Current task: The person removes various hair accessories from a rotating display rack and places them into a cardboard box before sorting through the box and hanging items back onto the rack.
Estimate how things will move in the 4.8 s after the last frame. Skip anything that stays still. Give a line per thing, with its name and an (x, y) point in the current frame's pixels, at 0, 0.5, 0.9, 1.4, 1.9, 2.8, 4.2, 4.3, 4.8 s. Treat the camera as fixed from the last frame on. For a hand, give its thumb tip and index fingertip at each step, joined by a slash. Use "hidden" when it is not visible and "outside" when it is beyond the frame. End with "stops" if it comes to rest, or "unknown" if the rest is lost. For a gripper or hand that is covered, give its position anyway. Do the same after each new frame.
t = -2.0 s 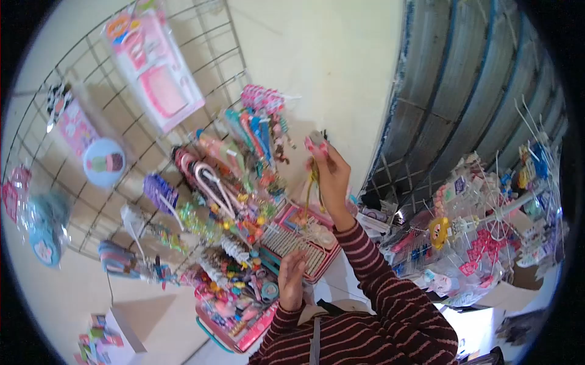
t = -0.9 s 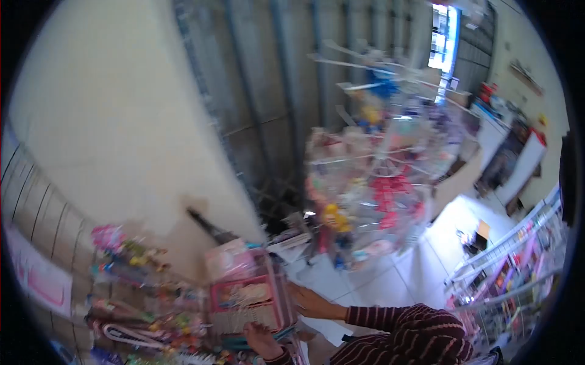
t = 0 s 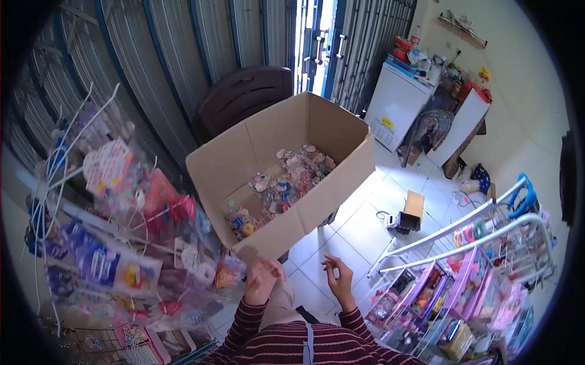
white rotating display rack: (105, 228) (105, 228) (105, 228) (105, 228) (105, 228) (105, 228) (90, 235) (92, 232) (93, 222)
blue-card packet of pale hair clips: hidden hidden hidden (277, 169) (250, 121) (197, 304) outside outside (98, 187)
polka-dot packet of small hair clips: hidden hidden hidden hidden (263, 147) (254, 333) outside outside outside
blue-card packet of gold hair clips: hidden hidden hidden hidden (270, 151) (261, 320) (252, 359) (252, 360) (246, 362)
left hand: (257, 280)/(276, 266) (253, 154)/(249, 152) (278, 200)/(276, 204) (270, 192)/(270, 194) (260, 147)/(258, 153) (263, 351)/(262, 350) outside outside outside
right hand: (328, 264)/(326, 256) (295, 132)/(292, 128) (277, 176)/(270, 165) (279, 166)/(279, 166) (255, 116)/(250, 116) (182, 288)/(151, 285) (204, 342)/(157, 333) (188, 363)/(162, 348) (102, 169)/(78, 152)

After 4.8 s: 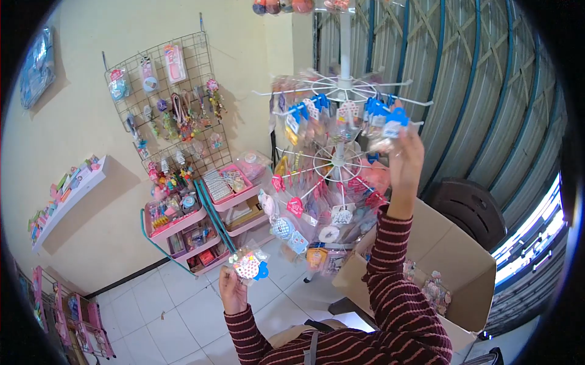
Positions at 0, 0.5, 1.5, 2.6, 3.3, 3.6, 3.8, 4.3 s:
blue-card packet of pale hair clips: (388, 132) (400, 145) (425, 135) (389, 129) (388, 134) stops
polka-dot packet of small hair clips: (245, 264) (264, 260) (278, 270) (286, 273) (300, 271) (307, 269) (310, 271) (347, 258)
blue-card packet of gold hair clips: (258, 267) (271, 266) (278, 273) (286, 276) (301, 263) (311, 261) (317, 262) (324, 254)
left hand: (231, 274)/(232, 273) (246, 269)/(245, 268) (252, 276)/(252, 274) (260, 277)/(259, 277) (286, 286)/(280, 286) (299, 286)/(290, 290) (283, 283)/(289, 279) (333, 263)/(326, 254)
right hand: (400, 131)/(396, 110) (416, 142)/(408, 124) (437, 131)/(432, 126) (399, 130)/(392, 130) (308, 270)/(314, 251) (312, 270)/(325, 243) (318, 273)/(325, 247) (340, 264)/(348, 249)

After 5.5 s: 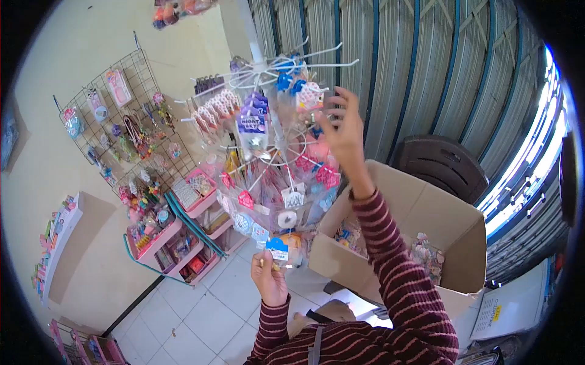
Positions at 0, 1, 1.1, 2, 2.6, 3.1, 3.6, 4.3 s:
blue-card packet of gold hair clips: (277, 253) (334, 111) (335, 113) (314, 103) stops
purple Night Sky accessory packet: hidden hidden hidden hidden hidden (395, 226) (424, 182) (393, 122)
polka-dot packet of hair bands: hidden hidden hidden hidden hidden hidden (379, 171) (256, 245)
left hand: (264, 255)/(267, 255) (256, 255)/(259, 254) (257, 254)/(260, 253) (392, 206)/(390, 201) (362, 254)/(361, 244) (367, 256)/(363, 254) (375, 184)/(373, 183) (250, 257)/(252, 246)
right hand: (321, 117)/(336, 99) (337, 104)/(329, 103) (338, 106)/(331, 107) (422, 203)/(419, 210) (381, 250)/(379, 240) (401, 228)/(399, 226) (424, 188)/(422, 180) (390, 129)/(394, 120)

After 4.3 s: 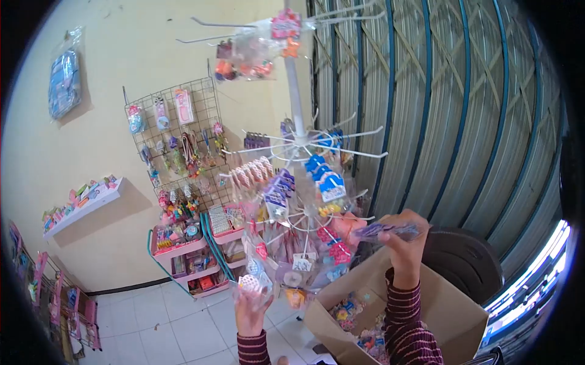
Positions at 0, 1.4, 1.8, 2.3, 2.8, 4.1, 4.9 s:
white rotating display rack: (303, 178) (303, 178) (302, 160) (301, 170) stops
purple Night Sky accessory packet: (386, 232) (407, 36) (403, 30) (319, 33) (280, 41) hidden hidden
polka-dot packet of hair bands: (251, 290) (190, 268) (127, 150) outside outside hidden hidden
left hand: (243, 297)/(248, 289) (184, 273)/(178, 262) (100, 180)/(95, 154) unknown
right hand: (380, 238)/(387, 230) (403, 14)/(399, 17) (394, 9)/(390, 12) (317, 28)/(321, 29) (287, 54)/(292, 57) (350, 96)/(350, 85) (389, 308)/(388, 307)

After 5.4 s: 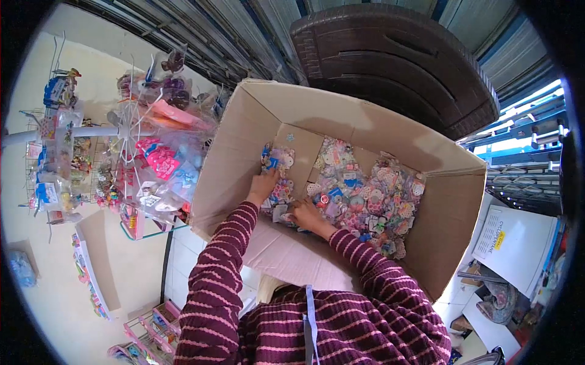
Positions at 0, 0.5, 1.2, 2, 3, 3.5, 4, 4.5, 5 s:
white rotating display rack: (82, 132) (82, 132) (82, 132) (82, 132) (65, 133) (85, 92) (79, 90) (81, 89) (82, 94)
pink-card packet with yellow accessory: (266, 186) (262, 192) (122, 241) (120, 275) (21, 226) hidden hidden hidden hidden
white-card packet of colorful hair ties: (291, 215) (293, 200) (237, 217) (121, 270) hidden hidden hidden hidden hidden
left hand: (270, 183)/(274, 173) (261, 194)/(259, 182) (127, 249)/(119, 239) (117, 282)/(111, 271) unknown
right hand: (292, 218)/(290, 211) (300, 201)/(300, 195) (231, 196)/(230, 193) (114, 265)/(86, 228) unknown

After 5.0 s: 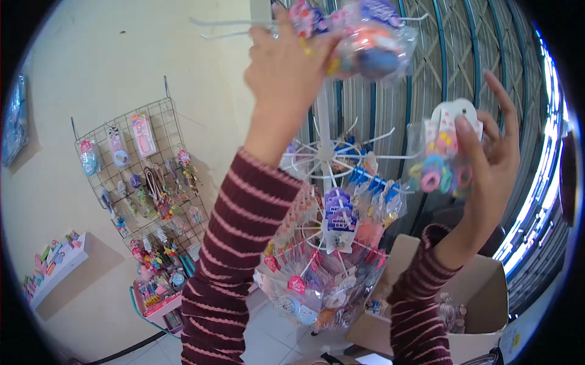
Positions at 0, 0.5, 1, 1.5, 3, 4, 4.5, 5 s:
white rotating display rack: (327, 169) (280, 225) stops
white-card packet of colorful hair ties: (445, 151) (232, 295) (197, 269) (191, 245) hidden hidden hidden hidden
white-card packet of colorful hair ties: hidden hidden (187, 288) (161, 255) (176, 256) (182, 234) (187, 235) hidden
left hand: (335, 46)/(282, 17) (202, 294)/(220, 272) (177, 287)/(186, 281) (150, 253)/(167, 248) (169, 251)/(170, 251) (166, 259)/(166, 259) (162, 272)/(161, 272) (182, 279)/(183, 278)
right hand: (459, 120)/(486, 77) (231, 281)/(232, 267) (197, 262)/(201, 258) (189, 241)/(194, 238) (176, 244)/(178, 248) (183, 229)/(183, 231) (185, 235)/(193, 238) (229, 310)/(234, 311)

